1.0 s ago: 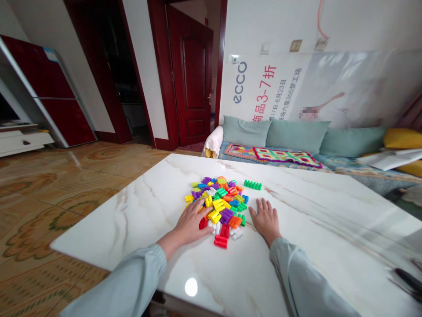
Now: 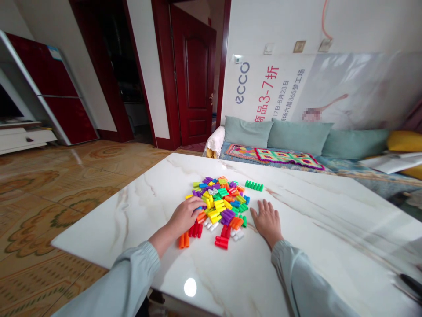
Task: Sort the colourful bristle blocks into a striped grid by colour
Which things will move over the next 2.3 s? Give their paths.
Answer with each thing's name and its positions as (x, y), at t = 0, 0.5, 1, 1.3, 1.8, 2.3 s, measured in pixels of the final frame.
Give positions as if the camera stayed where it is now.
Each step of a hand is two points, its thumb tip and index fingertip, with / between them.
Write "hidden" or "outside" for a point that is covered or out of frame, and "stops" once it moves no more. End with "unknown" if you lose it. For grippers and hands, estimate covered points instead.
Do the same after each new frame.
orange block: (184, 240) (184, 240) (196, 227) (195, 226) stops
left hand: (199, 210)/(207, 208) (180, 254)/(190, 220) (191, 228)/(200, 225) (209, 242)/(213, 228) (221, 265)/(227, 237) (221, 265)/(227, 237)
right hand: (252, 209)/(259, 202) (253, 209)/(259, 201) (252, 208)/(259, 201) (252, 208)/(259, 201) (253, 224)/(256, 210) (256, 239)/(257, 223)

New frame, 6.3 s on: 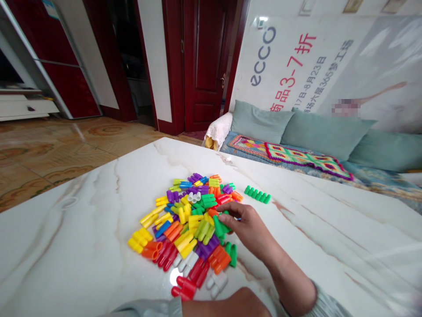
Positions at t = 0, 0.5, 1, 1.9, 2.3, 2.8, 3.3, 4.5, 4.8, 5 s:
green block: (223, 218) (258, 195) (251, 198) stops
green block: (208, 201) (208, 201) (208, 201) (208, 201) (203, 202) (269, 195) (264, 203) stops
right hand: (218, 217)/(215, 213) (257, 193)/(257, 191) (257, 198)/(252, 195) (214, 209)/(202, 195) (209, 205)/(199, 196) (270, 196)/(271, 194) (273, 205)/(268, 198) (242, 228)/(238, 229) unknown

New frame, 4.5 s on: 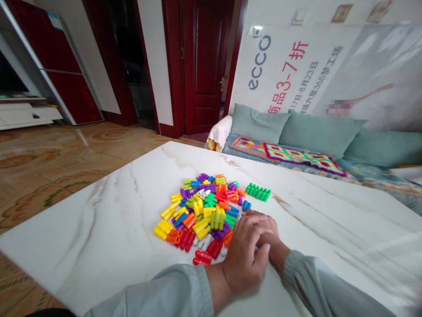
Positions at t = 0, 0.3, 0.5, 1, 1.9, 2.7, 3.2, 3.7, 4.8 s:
lime green block: (220, 180) (220, 180) (220, 180) (224, 190) (236, 219) (262, 200) (262, 201) (257, 199) (255, 200)
lime green block: (217, 220) (217, 220) (217, 220) (217, 220) (217, 220) (217, 220) (217, 220) (217, 220) (217, 234)
left hand: (268, 247)/(274, 236) (271, 254)/(281, 242) (224, 194)/(232, 185) (218, 186)/(227, 184) (230, 215)/(230, 215) (216, 205)/(224, 210) (218, 212)/(227, 217) (218, 212)/(226, 216) (213, 206)/(221, 210)

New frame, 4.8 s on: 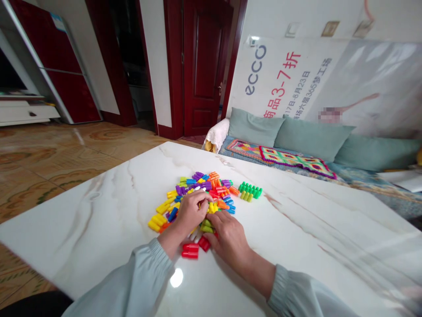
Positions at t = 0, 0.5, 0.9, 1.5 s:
lime green block: (208, 226) (253, 195) (260, 205) (254, 199)
right hand: (207, 233)/(205, 222) (252, 200)/(253, 199) (267, 208)/(261, 199) (256, 202)/(258, 196)

